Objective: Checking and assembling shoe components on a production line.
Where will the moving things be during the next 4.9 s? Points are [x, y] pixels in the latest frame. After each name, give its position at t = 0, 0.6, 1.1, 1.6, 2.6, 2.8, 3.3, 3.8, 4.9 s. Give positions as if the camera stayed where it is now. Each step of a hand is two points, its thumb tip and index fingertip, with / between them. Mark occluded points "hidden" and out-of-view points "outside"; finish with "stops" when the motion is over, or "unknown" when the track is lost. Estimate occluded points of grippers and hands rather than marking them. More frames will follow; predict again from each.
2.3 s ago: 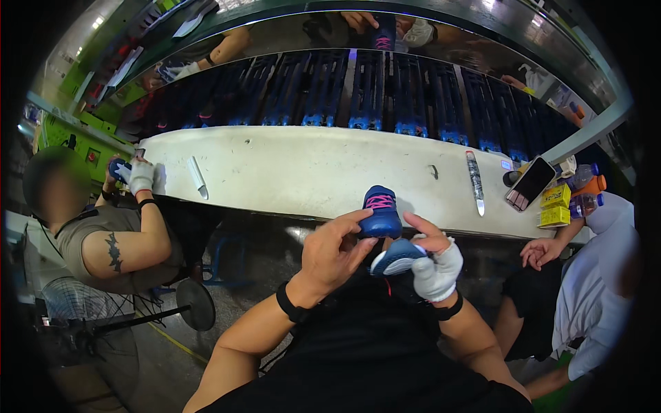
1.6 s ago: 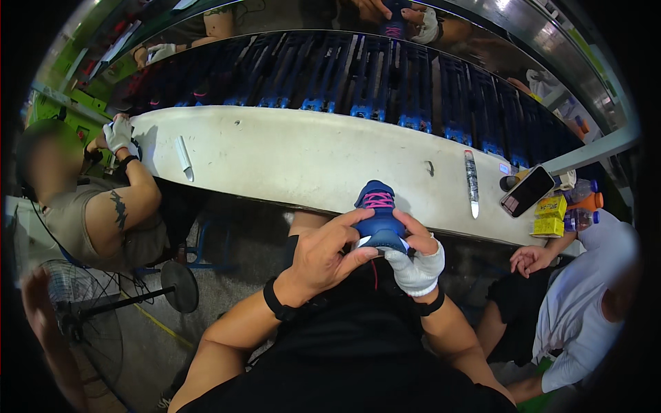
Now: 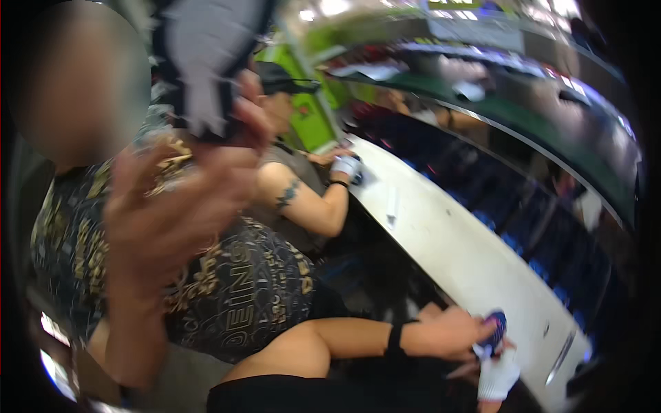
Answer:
navy shoe upper with pink laces: [495, 329] [515, 366] [507, 365] [509, 358] [525, 329] [520, 317] [529, 319] [536, 320] [487, 348]
white and navy shoe sole: hidden hidden [492, 387] [502, 369] [540, 332] [536, 322] [537, 331] [545, 327] [475, 367]
left hand: [468, 356]/[487, 328] [492, 366]/[501, 359] [477, 385]/[488, 367] [483, 353]/[506, 344] [510, 354]/[538, 321] [505, 340]/[531, 306] [513, 338]/[532, 303] [521, 336]/[533, 304] [465, 376]/[500, 340]
right hand: [484, 354]/[502, 338] [494, 372]/[516, 354] [482, 387]/[505, 383] [526, 373]/[545, 359] [530, 333]/[541, 322] [532, 319]/[540, 307] [552, 321]/[556, 306] [558, 314]/[557, 304] [476, 366]/[505, 348]

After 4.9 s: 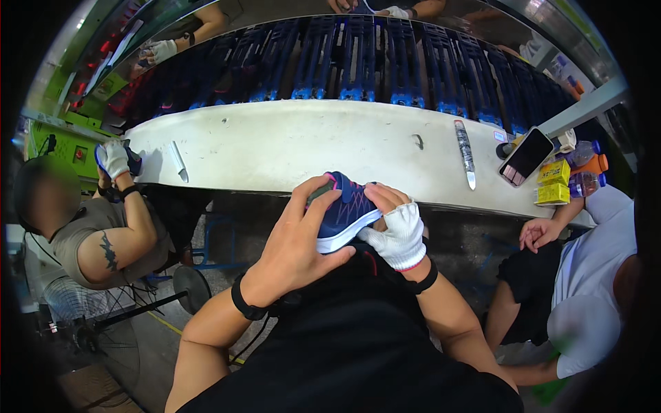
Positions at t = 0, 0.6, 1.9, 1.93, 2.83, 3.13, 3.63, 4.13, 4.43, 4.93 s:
left hand: [345, 251]/[340, 193] [336, 245]/[321, 199] [279, 145]/[287, 133] [277, 147]/[285, 136] [279, 148]/[288, 142] [284, 153]/[290, 161] [280, 148]/[290, 143] [275, 149]/[281, 163] [277, 147]/[282, 147] [268, 146]/[269, 160]
right hand: [358, 228]/[369, 192] [360, 224]/[379, 180] [402, 161]/[416, 169] [398, 160]/[413, 169] [397, 167]/[410, 174] [396, 170]/[409, 177] [393, 167]/[407, 174] [384, 170]/[395, 170] [384, 162]/[396, 168] [380, 161]/[394, 166]

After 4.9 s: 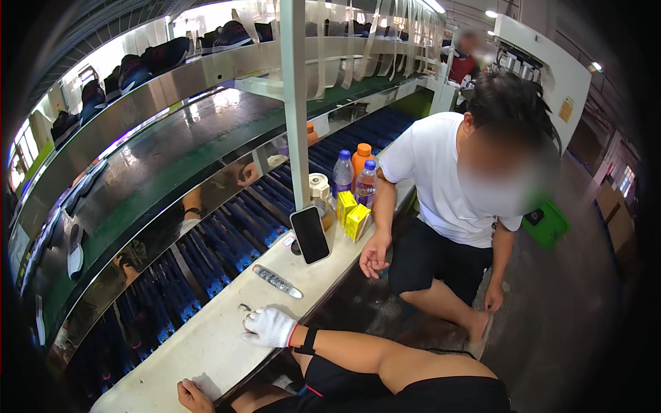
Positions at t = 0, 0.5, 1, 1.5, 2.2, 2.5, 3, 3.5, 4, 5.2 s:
left hand: [183, 379]/[192, 387] [191, 380]/[195, 387] [188, 381]/[194, 387] [196, 380]/[200, 389] [213, 370]/[214, 379] [209, 376]/[213, 384] [199, 380]/[201, 390] [184, 385]/[189, 390] [190, 382]/[194, 394] [185, 382]/[188, 387]
right hand: [243, 334]/[254, 328] [242, 336]/[252, 327] [243, 336]/[253, 328] [245, 336]/[254, 329] [258, 326]/[267, 322] [256, 330]/[265, 325] [243, 333]/[253, 328] [241, 341]/[247, 334] stops

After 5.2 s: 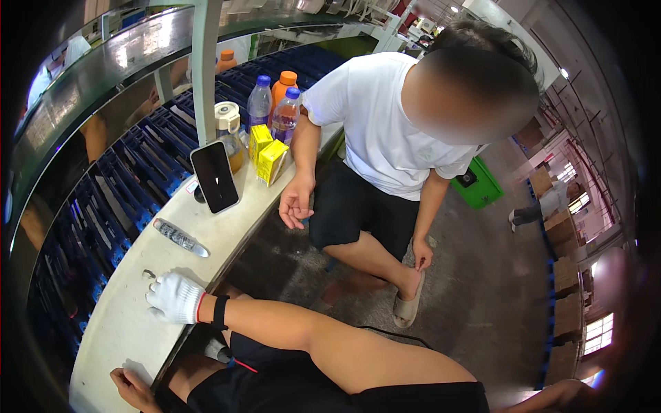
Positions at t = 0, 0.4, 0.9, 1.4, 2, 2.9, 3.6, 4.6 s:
navy shoe upper with pink laces: [65, 328] [65, 328] [65, 328] [65, 328] [84, 286] [123, 332] [142, 357] [140, 355]
white and navy shoe sole: hidden hidden hidden hidden hidden [21, 172] [138, 305] [174, 367]
left hand: [118, 369]/[123, 374] [117, 368]/[124, 377] [123, 363]/[130, 377] [89, 303]/[72, 291] [75, 291]/[78, 293] [131, 327]/[116, 305] [173, 366]/[158, 358] [179, 372]/[165, 378]
right hand: [153, 314]/[158, 300] [151, 311]/[156, 299] [155, 309]/[162, 299] [161, 297]/[169, 289] [155, 299]/[162, 289] [25, 189]/[31, 175] [164, 309]/[149, 302] [185, 372]/[179, 349]

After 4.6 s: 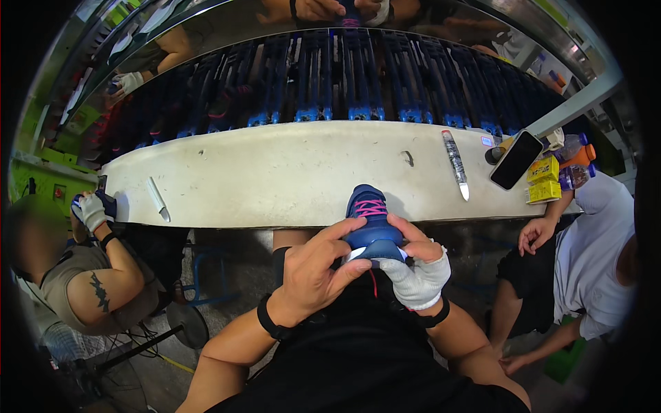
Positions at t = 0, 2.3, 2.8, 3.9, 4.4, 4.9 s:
navy shoe upper with pink laces: [370, 219] [362, 227] [365, 226] [363, 227] [355, 224] [371, 237]
white and navy shoe sole: [374, 256] [370, 251] [370, 250] [371, 252] [360, 251] [377, 265]
left hand: [373, 263]/[345, 253] [346, 243]/[356, 216] [348, 244]/[343, 212] [350, 247]/[339, 219] [340, 243]/[335, 217] [349, 247]/[346, 216]
right hand: [374, 268]/[398, 248] [513, 232]/[509, 242] [436, 230]/[439, 254] [406, 232]/[414, 252] [395, 232]/[405, 252] [364, 271]/[384, 210]

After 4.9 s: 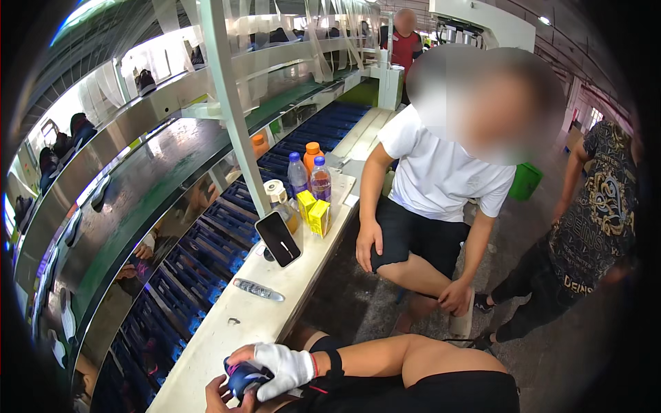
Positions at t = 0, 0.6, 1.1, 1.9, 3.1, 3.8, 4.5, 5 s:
navy shoe upper with pink laces: [244, 377] [251, 360] [251, 365] [210, 368] [230, 383] [218, 397] [227, 299] hidden
white and navy shoe sole: [255, 385] [273, 368] [267, 378] [215, 354] [245, 389] [236, 402] [240, 317] hidden
left hand: [246, 390]/[227, 380] [282, 372]/[263, 378] [271, 385]/[255, 386] [228, 377]/[200, 357] [251, 403]/[212, 371] [242, 406]/[202, 394] [218, 377]/[224, 390] [219, 381]/[224, 389]
right hand: [259, 393]/[235, 361] [282, 386]/[256, 360] [270, 390]/[253, 370] [217, 376]/[191, 349] [256, 383]/[229, 359] [264, 404]/[230, 374] [246, 324]/[237, 269] [127, 234]/[135, 216]

